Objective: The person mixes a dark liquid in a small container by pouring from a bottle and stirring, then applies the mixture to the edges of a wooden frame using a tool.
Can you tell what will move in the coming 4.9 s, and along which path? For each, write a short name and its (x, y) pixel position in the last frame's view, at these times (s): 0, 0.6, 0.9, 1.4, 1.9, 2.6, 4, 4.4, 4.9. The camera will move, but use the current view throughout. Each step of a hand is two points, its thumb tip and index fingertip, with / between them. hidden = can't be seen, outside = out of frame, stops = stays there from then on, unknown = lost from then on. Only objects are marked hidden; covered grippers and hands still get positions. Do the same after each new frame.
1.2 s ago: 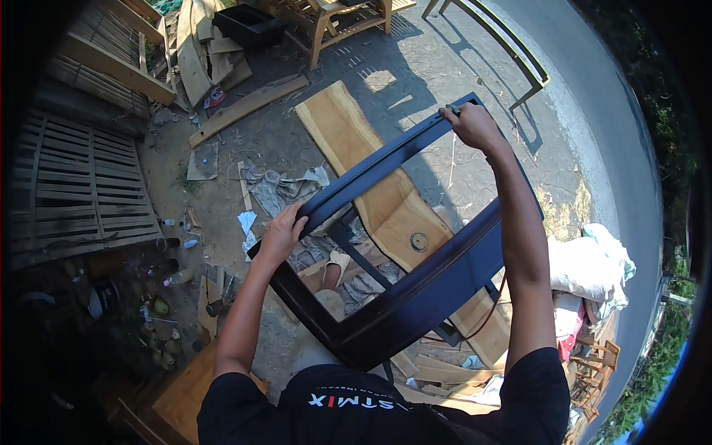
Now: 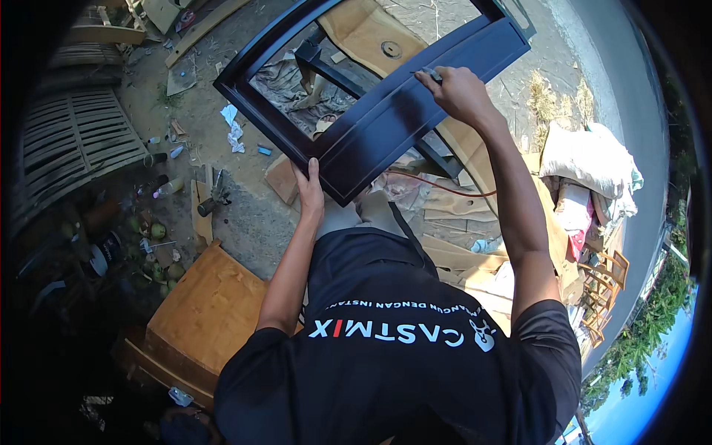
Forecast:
dark painted wooden frame: (373, 78) (368, 68) (379, 56) (385, 46) (354, 55) (367, 64) (376, 79) (384, 64) (384, 64)
air blow gun with orange hose: (433, 76) (434, 198) (471, 142) (514, 136) (537, 80) outside (408, 215) (389, 223) (348, 57)
left hand: (314, 158)/(295, 149) (332, 163)/(296, 131) (372, 164)/(390, 124) (454, 93)/(479, 70) (485, 59)/(487, 33) (235, 79)/(221, 69) (302, 154)/(328, 149) (334, 229)/(338, 215) (218, 182)/(219, 169)
right hand: (413, 82)/(433, 93) (427, 192)/(427, 205) (477, 129)/(460, 143) (521, 121)/(503, 134) (533, 65)/(524, 80) outside (397, 203)/(413, 217) (380, 218)/(372, 211) (333, 38)/(336, 65)

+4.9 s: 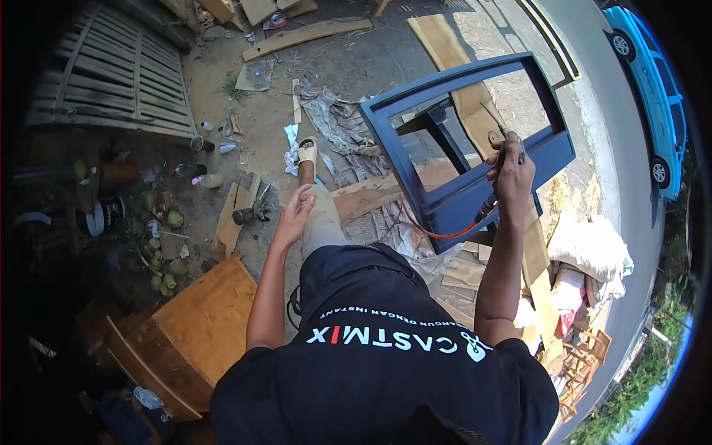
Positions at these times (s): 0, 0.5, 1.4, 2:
air blow gun with orange hose: (512, 150) (498, 81) (535, 91) (585, 135)
left hand: (314, 198)/(312, 185) (212, 154)/(213, 158) (271, 35)/(267, 41) (395, 4)/(395, 9)
right hand: (513, 135)/(495, 149) (496, 61)/(494, 86) (538, 78)/(530, 95) (581, 118)/(581, 141)

